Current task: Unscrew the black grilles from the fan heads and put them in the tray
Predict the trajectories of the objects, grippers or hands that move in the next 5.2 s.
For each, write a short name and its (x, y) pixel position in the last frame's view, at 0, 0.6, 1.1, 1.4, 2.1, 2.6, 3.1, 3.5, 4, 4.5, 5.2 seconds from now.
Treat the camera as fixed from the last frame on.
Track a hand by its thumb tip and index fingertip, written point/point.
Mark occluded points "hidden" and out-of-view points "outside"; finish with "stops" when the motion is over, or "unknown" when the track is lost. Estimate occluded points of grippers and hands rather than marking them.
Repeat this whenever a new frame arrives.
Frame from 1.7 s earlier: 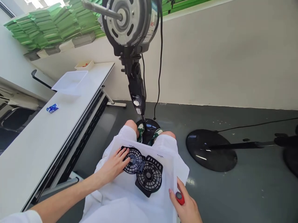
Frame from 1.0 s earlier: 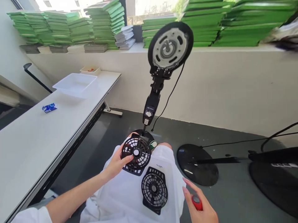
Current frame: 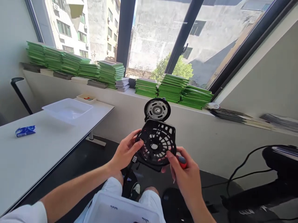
black plastic fan grille: (156, 145) (159, 109) (157, 108) (158, 109) stops
red-handled screwdriver: (181, 162) (179, 121) (173, 118) (173, 117) (179, 128) outside outside outside outside (148, 214) (179, 125)
small metal screw: hidden hidden hidden hidden hidden hidden hidden hidden hidden (136, 199) (167, 117)
left hand: (144, 140)/(143, 131) (148, 105)/(148, 103) (150, 104)/(150, 98) (153, 101)/(152, 97) (144, 102)/(145, 94) outside (93, 217)/(106, 207) (96, 212)/(104, 212) outside (136, 191)/(136, 197) (155, 112)/(148, 94)
right hand: (165, 151)/(166, 154) (166, 112)/(169, 121) (163, 111)/(168, 106) (165, 111)/(167, 105) (170, 120)/(176, 109) outside outside outside outside (140, 200)/(135, 195) (169, 117)/(169, 118)

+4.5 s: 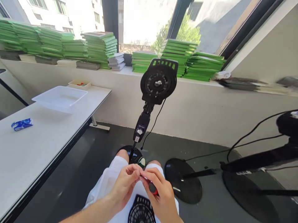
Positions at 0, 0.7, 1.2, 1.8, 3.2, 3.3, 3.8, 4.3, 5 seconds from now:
black plastic fan grille: (159, 81) (161, 81) (167, 87) (171, 87) (166, 84) stops
red-handled screwdriver: (153, 189) (189, 95) (196, 98) (199, 97) (186, 91) (185, 90) (180, 91) (181, 100) (224, 56)
small metal screw: (141, 176) (172, 88) (179, 92) (182, 92) hidden hidden hidden hidden hidden
left hand: (140, 169)/(141, 174) (156, 84)/(146, 62) (170, 93)/(158, 69) (173, 95)/(162, 66) (168, 89)/(156, 64) (168, 89)/(157, 61) (170, 83)/(171, 80) (170, 82)/(171, 83) (171, 82)/(172, 82)
right hand: (145, 177)/(139, 173) (175, 88)/(175, 89) (180, 91)/(180, 94) (184, 90)/(182, 93) (174, 82)/(179, 76) (173, 81)/(178, 76) (173, 77)/(176, 80) (184, 74)/(179, 84) (261, 12)/(229, 62)

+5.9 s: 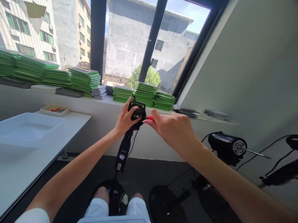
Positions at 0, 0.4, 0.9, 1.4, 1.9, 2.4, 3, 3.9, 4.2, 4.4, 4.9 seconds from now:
red-handled screwdriver: (150, 119) (154, 115) (150, 114) (155, 114) (156, 117) (155, 115) stops
left hand: (141, 117)/(138, 108) (138, 118)/(133, 101) (138, 118)/(132, 99) (138, 117)/(130, 99) stops
right hand: (144, 119)/(153, 120) (149, 112)/(159, 112) (148, 114)/(153, 110) (151, 116)/(154, 111) (151, 113)/(160, 113) (151, 113)/(158, 111) (148, 114)/(155, 110) (149, 115)/(156, 112) (150, 112)/(157, 112) (150, 113)/(157, 113) (151, 115)/(155, 108)

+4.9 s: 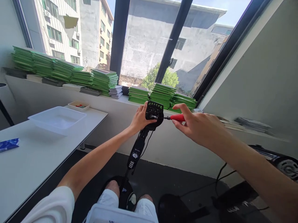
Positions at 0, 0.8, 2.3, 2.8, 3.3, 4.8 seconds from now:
red-handled screwdriver: (177, 118) (177, 119) hidden outside outside (173, 115)
left hand: (155, 120)/(148, 100) (155, 120)/(148, 101) (110, 217)/(115, 215) outside/(106, 221) outside (141, 107)/(139, 100)

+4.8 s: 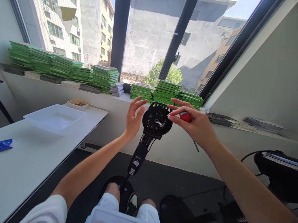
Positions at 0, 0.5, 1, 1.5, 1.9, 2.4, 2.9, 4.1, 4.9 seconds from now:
red-handled screwdriver: (186, 118) (172, 115) (173, 134) hidden hidden hidden hidden hidden (189, 112)
left hand: (145, 107)/(143, 99) (153, 109)/(160, 107) (160, 115)/(164, 113) (156, 113)/(159, 112) (160, 115)/(162, 114) (157, 118)/(161, 113) (162, 117)/(160, 111) (158, 112)/(161, 111) (157, 111)/(161, 110)
right hand: (168, 118)/(170, 118) (160, 114)/(162, 115) (161, 114)/(161, 103) (157, 114)/(159, 103) (162, 115)/(162, 104) (162, 114)/(163, 106) (183, 113)/(181, 104) unknown

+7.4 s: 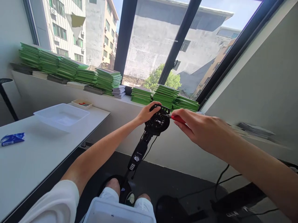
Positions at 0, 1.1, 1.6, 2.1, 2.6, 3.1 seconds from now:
red-handled screwdriver: (176, 118) (179, 115) (185, 119) (181, 117) (180, 117) (183, 117)
right hand: (176, 120)/(174, 117) (174, 116)/(180, 111) (177, 115)/(190, 119) (177, 117)/(182, 113) (176, 118)/(181, 114) (180, 115)/(187, 112)

